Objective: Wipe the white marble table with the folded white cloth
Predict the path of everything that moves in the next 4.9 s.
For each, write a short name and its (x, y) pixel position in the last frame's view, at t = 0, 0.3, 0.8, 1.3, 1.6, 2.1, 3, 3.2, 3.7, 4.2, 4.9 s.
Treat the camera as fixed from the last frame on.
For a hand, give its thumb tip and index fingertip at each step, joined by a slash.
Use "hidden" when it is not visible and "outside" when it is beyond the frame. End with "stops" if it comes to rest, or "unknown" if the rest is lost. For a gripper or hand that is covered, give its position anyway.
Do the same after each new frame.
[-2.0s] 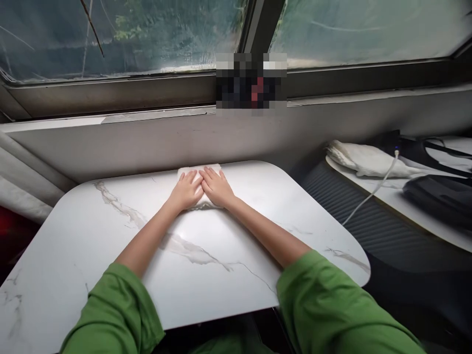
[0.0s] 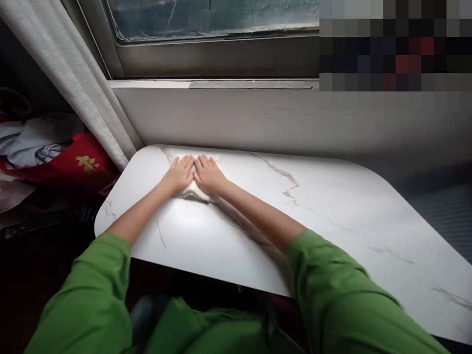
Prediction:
folded white cloth: (195, 182) (189, 171) (159, 245) (162, 166) (157, 159) (138, 231) (172, 164) (177, 184) (215, 233) (223, 159) (288, 267)
left hand: (192, 176)/(194, 162) (187, 166)/(188, 154) (152, 240)/(160, 215) (157, 162)/(164, 151) (152, 158)/(157, 149) (133, 224)/(140, 204) (169, 160)/(171, 150) (173, 180)/(173, 167) (217, 228)/(214, 205) (222, 155)/(222, 145) (287, 286)/(295, 252)
right hand: (193, 174)/(194, 162) (190, 165)/(189, 155) (155, 243)/(155, 213) (156, 165)/(163, 152) (152, 160)/(158, 148) (133, 229)/(137, 205) (172, 161)/(173, 150) (176, 181)/(175, 167) (217, 228)/(210, 202) (226, 154)/(222, 144) (293, 276)/(302, 240)

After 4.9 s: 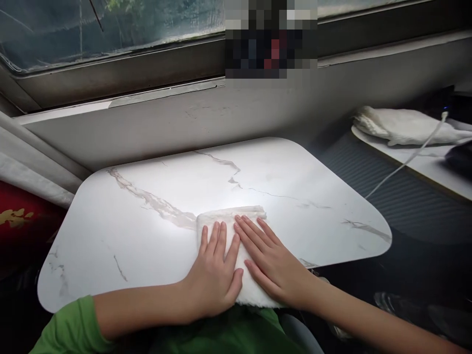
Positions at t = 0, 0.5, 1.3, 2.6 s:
folded white cloth: (237, 256) (217, 162) (291, 235) (325, 199)
left hand: (241, 273)/(241, 238) (215, 163)/(215, 150) (297, 269)/(297, 234) (361, 215)/(331, 183)
right hand: (245, 261)/(237, 228) (216, 159)/(216, 147) (303, 238)/(303, 206) (331, 185)/(313, 174)

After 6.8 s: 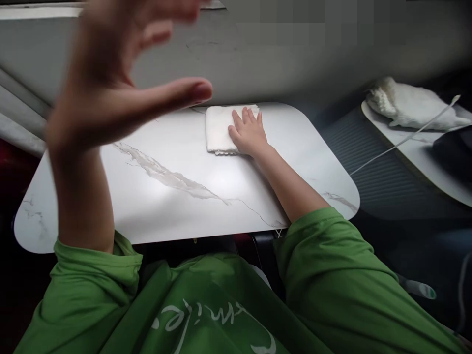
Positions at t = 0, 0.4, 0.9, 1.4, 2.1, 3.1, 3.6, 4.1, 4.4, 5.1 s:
folded white cloth: (233, 130) (226, 185) (180, 127) (167, 202) (126, 138) (89, 149) (89, 157) (94, 226) (122, 150) (173, 205)
right hand: (230, 127)/(235, 113) (224, 185)/(218, 162) (183, 115)/(179, 110) (184, 196)/(165, 185) (130, 138)/(128, 122) (80, 159)/(84, 139) (85, 169)/(85, 148) (82, 248)/(87, 203) (111, 144)/(116, 129) (176, 204)/(165, 175)

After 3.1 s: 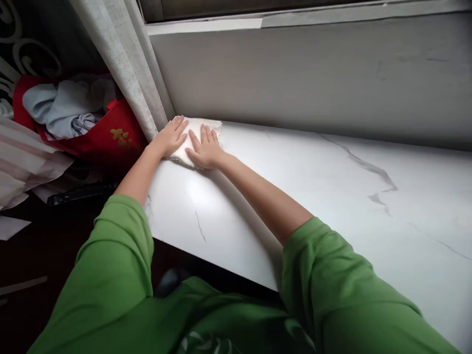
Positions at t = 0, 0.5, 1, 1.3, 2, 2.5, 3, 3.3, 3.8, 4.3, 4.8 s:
folded white cloth: (192, 143) (193, 151) (198, 229) (229, 154) (297, 249) (309, 163) (335, 188) (418, 302) (393, 165) outside outside
left hand: (187, 137)/(189, 124) (189, 149)/(189, 133) (191, 218)/(202, 194) (227, 151)/(232, 135) (291, 260)/(315, 223) (313, 164)/(326, 143) (339, 187)/(342, 162) (425, 311)/(418, 262) (413, 162)/(413, 138) outside outside
right hand: (185, 151)/(191, 132) (189, 162)/(191, 141) (197, 253)/(196, 202) (226, 147)/(229, 131) (303, 251)/(299, 208) (319, 162)/(320, 136) (347, 186)/(343, 157) (433, 308)/(460, 261) (410, 159)/(403, 133) outside outside

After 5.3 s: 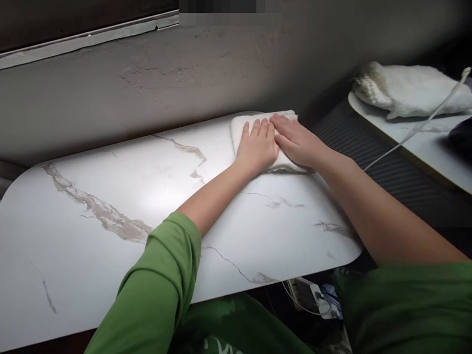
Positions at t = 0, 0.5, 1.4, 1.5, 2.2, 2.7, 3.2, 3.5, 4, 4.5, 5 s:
folded white cloth: (269, 143) (309, 251) (247, 164) (250, 191) (193, 162) (177, 166) (158, 264) (132, 201) (120, 172) (104, 289) (83, 180)
left hand: (275, 141)/(273, 125) (322, 255)/(318, 216) (249, 161)/(251, 141) (253, 191)/(254, 166) (192, 158)/(200, 142) (176, 167)/(179, 150) (145, 256)/(162, 238) (125, 185)/(132, 172) (113, 161)/(119, 155) (98, 283)/(104, 248) (76, 174)/(80, 163)
right hand: (274, 135)/(266, 120) (319, 241)/(314, 210) (249, 152)/(245, 131) (253, 179)/(249, 152) (195, 154)/(196, 137) (179, 161)/(180, 143) (154, 255)/(157, 226) (126, 195)/(127, 177) (115, 166)/(116, 153) (100, 290)/(100, 246) (72, 179)/(77, 161)

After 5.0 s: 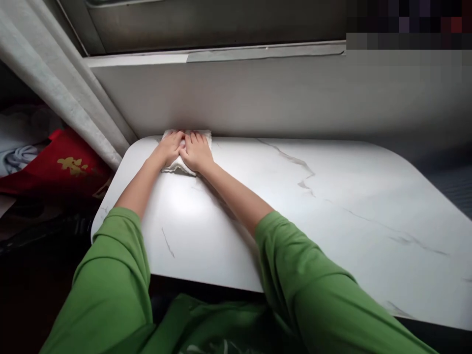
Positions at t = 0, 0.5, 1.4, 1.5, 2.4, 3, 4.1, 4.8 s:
folded white cloth: (184, 152) (171, 185) (155, 154) (155, 153) (146, 234) (195, 154) (238, 156) (296, 264)
left hand: (184, 145)/(187, 137) (166, 176)/(170, 161) (152, 148)/(156, 140) (152, 148)/(156, 140) (142, 226)/(143, 204) (191, 151)/(195, 141) (235, 148)/(240, 139) (296, 264)/(300, 231)
right hand: (182, 148)/(186, 135) (166, 180)/(169, 159) (152, 149)/(155, 137) (152, 149)/(155, 137) (142, 235)/(139, 205) (194, 153)/(194, 139) (239, 151)/(242, 136) (301, 270)/(289, 228)

